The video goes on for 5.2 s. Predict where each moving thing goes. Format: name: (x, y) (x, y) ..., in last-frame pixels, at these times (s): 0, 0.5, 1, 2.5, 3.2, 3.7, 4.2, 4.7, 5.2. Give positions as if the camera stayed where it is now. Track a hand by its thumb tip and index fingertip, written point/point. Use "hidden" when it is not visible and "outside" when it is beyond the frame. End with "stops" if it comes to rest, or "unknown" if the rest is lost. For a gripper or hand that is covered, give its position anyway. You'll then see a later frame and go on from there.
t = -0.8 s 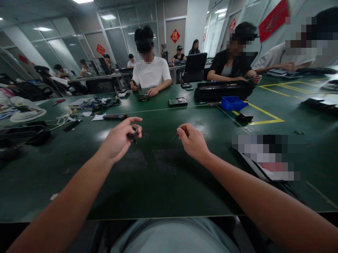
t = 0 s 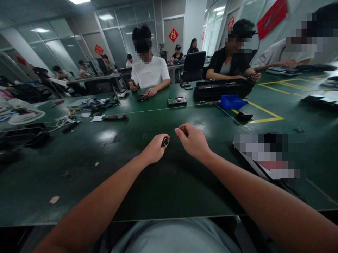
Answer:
small red-handled screwdriver: (175, 137) (175, 133) (174, 133) (173, 136) (173, 132) (178, 132) stops
black cylindrical tool with silver rim: (165, 142) (162, 140) (161, 139) (160, 140) (160, 138) (161, 138) (155, 133) (161, 156) (158, 147)
small round end cap: (166, 141) (165, 138) (164, 139) (163, 138) (163, 138) (169, 150) (169, 150) (165, 157) hidden
left hand: (165, 146)/(170, 138) (165, 143)/(167, 134) (165, 143)/(167, 134) (164, 143)/(166, 133) (164, 142)/(165, 133) (164, 141)/(166, 132) (159, 134)/(159, 128) (167, 165)/(168, 158) (166, 152)/(166, 149)
right hand: (176, 129)/(178, 134) (180, 128)/(178, 127) (179, 128)/(178, 129) (175, 130)/(174, 136) (178, 128)/(176, 129) (188, 121)/(185, 126) (186, 122)/(183, 125) stops

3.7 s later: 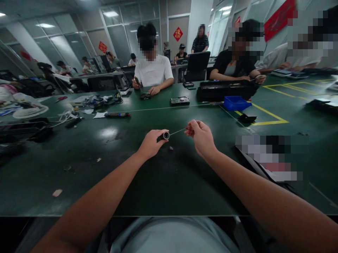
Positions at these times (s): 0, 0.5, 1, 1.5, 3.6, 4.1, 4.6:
black cylindrical tool with silver rim: (163, 136) (158, 131) (163, 154) (160, 145) hidden hidden hidden
small round end cap: (171, 148) (171, 148) (167, 155) hidden hidden hidden hidden
left hand: (167, 139)/(169, 131) (162, 132)/(162, 126) (169, 162)/(170, 156) (168, 150)/(168, 147) unknown
right hand: (192, 120)/(189, 124) (190, 121)/(187, 124) (188, 122)/(185, 125) (188, 122)/(185, 125) (185, 124)/(182, 128) stops

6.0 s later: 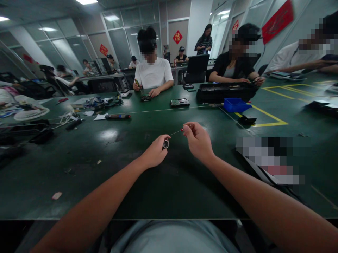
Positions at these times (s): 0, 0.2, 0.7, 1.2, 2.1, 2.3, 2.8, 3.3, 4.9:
small red-handled screwdriver: (180, 131) (181, 139) (179, 133) (177, 137) (176, 136) (176, 136) (175, 137) (178, 134) (183, 129)
black cylindrical tool with silver rim: (165, 144) (162, 140) (163, 139) (164, 141) (163, 141) (163, 140) (162, 140) (161, 136) (175, 142)
left hand: (166, 148)/(171, 138) (165, 143)/(167, 135) (167, 143)/(168, 133) (167, 145)/(169, 135) (167, 145)/(169, 135) (167, 144)/(169, 135) (167, 144)/(168, 135) (165, 140)/(167, 130) (179, 145)/(177, 143)
right hand: (185, 126)/(183, 128) (184, 126)/(185, 133) (186, 126)/(183, 127) (179, 131)/(189, 140) (178, 135)/(178, 135) (178, 136)/(177, 135) (179, 133)/(176, 137) (188, 123)/(185, 128) (195, 122)/(190, 124)

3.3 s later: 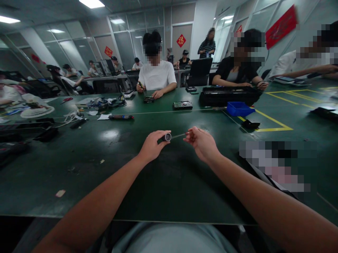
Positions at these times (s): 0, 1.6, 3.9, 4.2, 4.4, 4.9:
small red-handled screwdriver: (182, 136) (187, 131) (183, 136) stops
black cylindrical tool with silver rim: (165, 138) (178, 144) hidden hidden hidden hidden
left hand: (168, 142)/(171, 132) (181, 147)/(179, 145) unknown
right hand: (192, 126)/(189, 130) (200, 124)/(195, 127) (193, 127)/(189, 130) stops

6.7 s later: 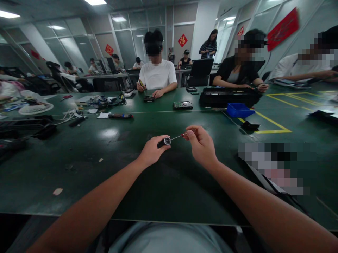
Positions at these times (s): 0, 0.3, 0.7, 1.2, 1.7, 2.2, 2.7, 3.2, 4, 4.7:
right hand: (188, 131)/(186, 130) (186, 133)/(184, 131) (188, 131)/(185, 131) (180, 136)/(187, 143) (183, 135)/(179, 139) (183, 135)/(181, 135) (193, 127)/(189, 132) (189, 130)/(185, 131) (184, 134)/(180, 136) (192, 126)/(189, 133)

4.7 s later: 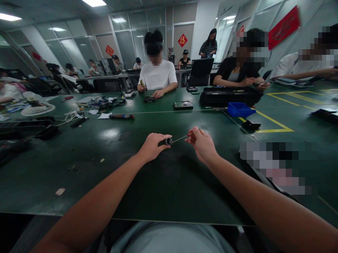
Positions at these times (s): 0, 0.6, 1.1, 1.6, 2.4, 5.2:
small red-handled screwdriver: (183, 138) (182, 138) (182, 139) (186, 136) (189, 133) (184, 137)
black cylindrical tool with silver rim: (165, 142) (165, 144) (166, 145) (162, 136) (177, 146) hidden
small round end cap: (170, 141) (169, 144) (170, 144) (178, 148) (180, 147) hidden
left hand: (170, 147)/(172, 138) (170, 149)/(171, 140) (170, 150)/(172, 140) (168, 140)/(167, 132) (181, 149)/(180, 145) unknown
right hand: (193, 126)/(189, 132) (189, 129)/(186, 134) (188, 131)/(185, 135) (190, 129)/(188, 133) (196, 127)/(192, 129) (190, 130)/(187, 133)

